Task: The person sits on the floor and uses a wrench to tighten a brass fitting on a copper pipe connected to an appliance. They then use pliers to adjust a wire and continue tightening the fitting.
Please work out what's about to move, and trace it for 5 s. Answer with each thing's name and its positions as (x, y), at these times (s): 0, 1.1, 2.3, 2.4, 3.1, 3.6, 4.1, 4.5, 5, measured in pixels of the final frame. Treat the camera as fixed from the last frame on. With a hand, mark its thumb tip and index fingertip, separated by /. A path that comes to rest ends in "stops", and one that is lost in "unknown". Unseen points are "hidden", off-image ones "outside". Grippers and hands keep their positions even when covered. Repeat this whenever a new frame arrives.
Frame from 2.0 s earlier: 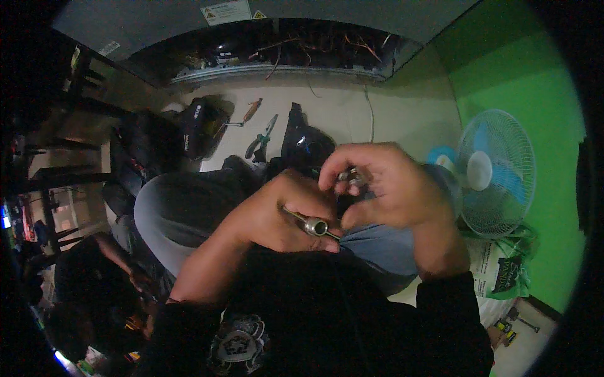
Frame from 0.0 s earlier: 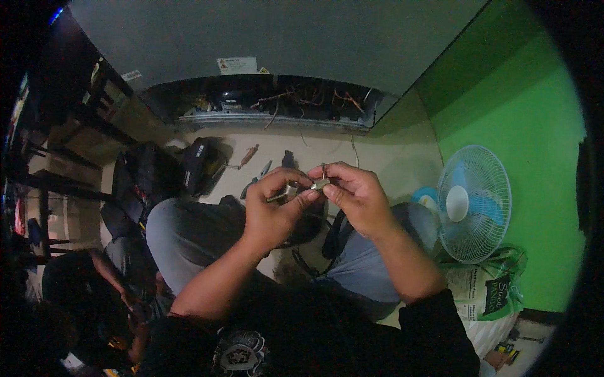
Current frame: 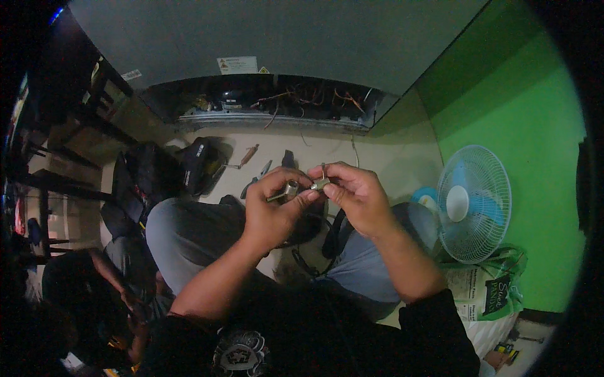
silver T-handle coupler with hose: (288, 190) (289, 163) (338, 118) (340, 117) (345, 114) (340, 116) (352, 112) (360, 110) (362, 107)
silver T-handle coupler cap: (322, 183) (321, 164) (357, 109) (358, 109) (361, 106) (364, 102) stops
left hand: (314, 194)/(308, 186) (313, 169)/(299, 162) (342, 123)/(344, 118) (344, 121)/(346, 117) (349, 119)/(352, 117) (345, 121)/(345, 114) (355, 115)/(357, 108) (363, 111)/(363, 106) (364, 110)/(361, 104)
right hand: (325, 187)/(314, 170) (328, 162)/(319, 157) (357, 110)/(360, 104) (357, 109)/(360, 104) (362, 107)/(365, 104) (363, 105)/(370, 103) (365, 101)/(371, 100) stops

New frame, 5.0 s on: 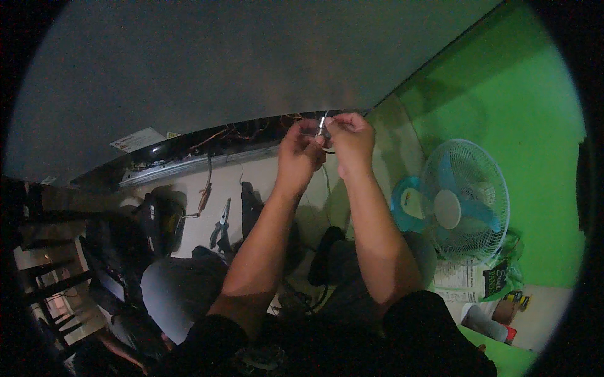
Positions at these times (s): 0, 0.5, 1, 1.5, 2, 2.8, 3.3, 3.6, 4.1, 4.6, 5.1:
left hand: (322, 138)/(318, 128) (321, 137)/(320, 132) (322, 136)/(321, 128) (322, 136)/(320, 117) (321, 135)/(321, 118) (322, 133)/(320, 117) (321, 133)/(308, 110) (323, 136)/(321, 118) (324, 132)/(323, 116) (325, 133)/(314, 114) (328, 130)/(327, 119)

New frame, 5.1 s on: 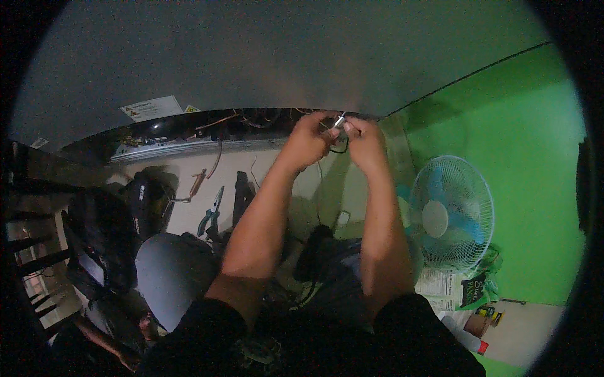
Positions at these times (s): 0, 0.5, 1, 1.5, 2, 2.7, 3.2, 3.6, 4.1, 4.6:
left hand: (340, 130)/(339, 119) (344, 118)/(341, 114) (337, 114)/(335, 119) (325, 133)/(327, 121) (326, 125)/(326, 123) (325, 119)/(324, 122) (325, 118)/(323, 118) (329, 119)/(327, 110) (326, 122)/(330, 115) (326, 131)/(323, 121)
right hand: (347, 125)/(346, 122) (346, 131)/(343, 121) (345, 132)/(347, 123) (342, 121)/(344, 124) (334, 122)/(340, 123) (335, 124)/(337, 111) (334, 127)/(334, 110) (343, 134)/(342, 115) (338, 132)/(344, 114) (343, 121)/(346, 120)

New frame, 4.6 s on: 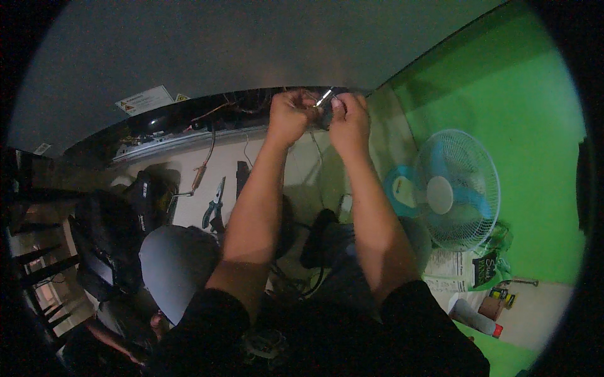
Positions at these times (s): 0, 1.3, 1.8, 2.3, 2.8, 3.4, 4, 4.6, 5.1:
left hand: (319, 111)/(315, 101) (324, 105)/(327, 106) (316, 92)/(317, 107) (320, 98)/(321, 109) (324, 102)/(323, 101) (326, 99)/(329, 107) (321, 99)/(321, 102) (317, 89)/(322, 108) (316, 88)/(317, 106)
right hand: (335, 99)/(338, 98) (337, 97)/(335, 103) (336, 94)/(337, 97) (338, 98)/(339, 105) (328, 94)/(342, 111) (337, 96)/(338, 105) (339, 96)/(334, 93) (336, 94)/(329, 92) (319, 105)/(319, 101)

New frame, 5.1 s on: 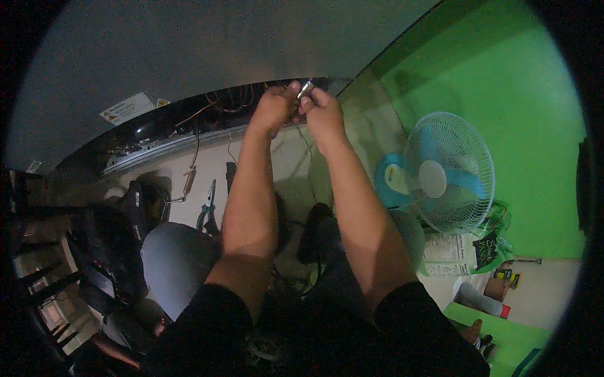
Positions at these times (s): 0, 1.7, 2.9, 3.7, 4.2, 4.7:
left hand: (296, 82)/(299, 100) (300, 91)/(304, 103) (301, 88)/(305, 100) (298, 85)/(300, 89) (297, 96)/(300, 91) (298, 91)/(296, 98)
right hand: (301, 98)/(301, 95) (312, 84)/(312, 87) (319, 85)/(320, 91) (307, 89)/(312, 94) (300, 82)/(311, 94) (310, 83)/(312, 87)

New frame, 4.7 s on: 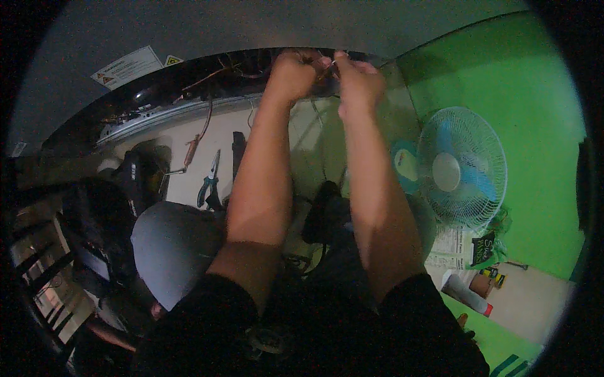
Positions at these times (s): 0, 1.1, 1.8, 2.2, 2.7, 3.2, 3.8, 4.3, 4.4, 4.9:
left hand: (328, 62)/(323, 70) (329, 64)/(328, 59) (333, 69)/(335, 54) (331, 65)/(332, 59) (331, 65)/(333, 55) (333, 69)/(336, 55) (346, 61)/(337, 53) stops
right hand: (341, 56)/(341, 60) (339, 54)/(346, 54) (339, 58)/(340, 55) (347, 61)/(357, 62) (349, 53)/(358, 56) (346, 51)/(366, 54) (350, 52)/(368, 56) (345, 55)/(359, 56) (345, 56)/(355, 56) (343, 56)/(349, 54)

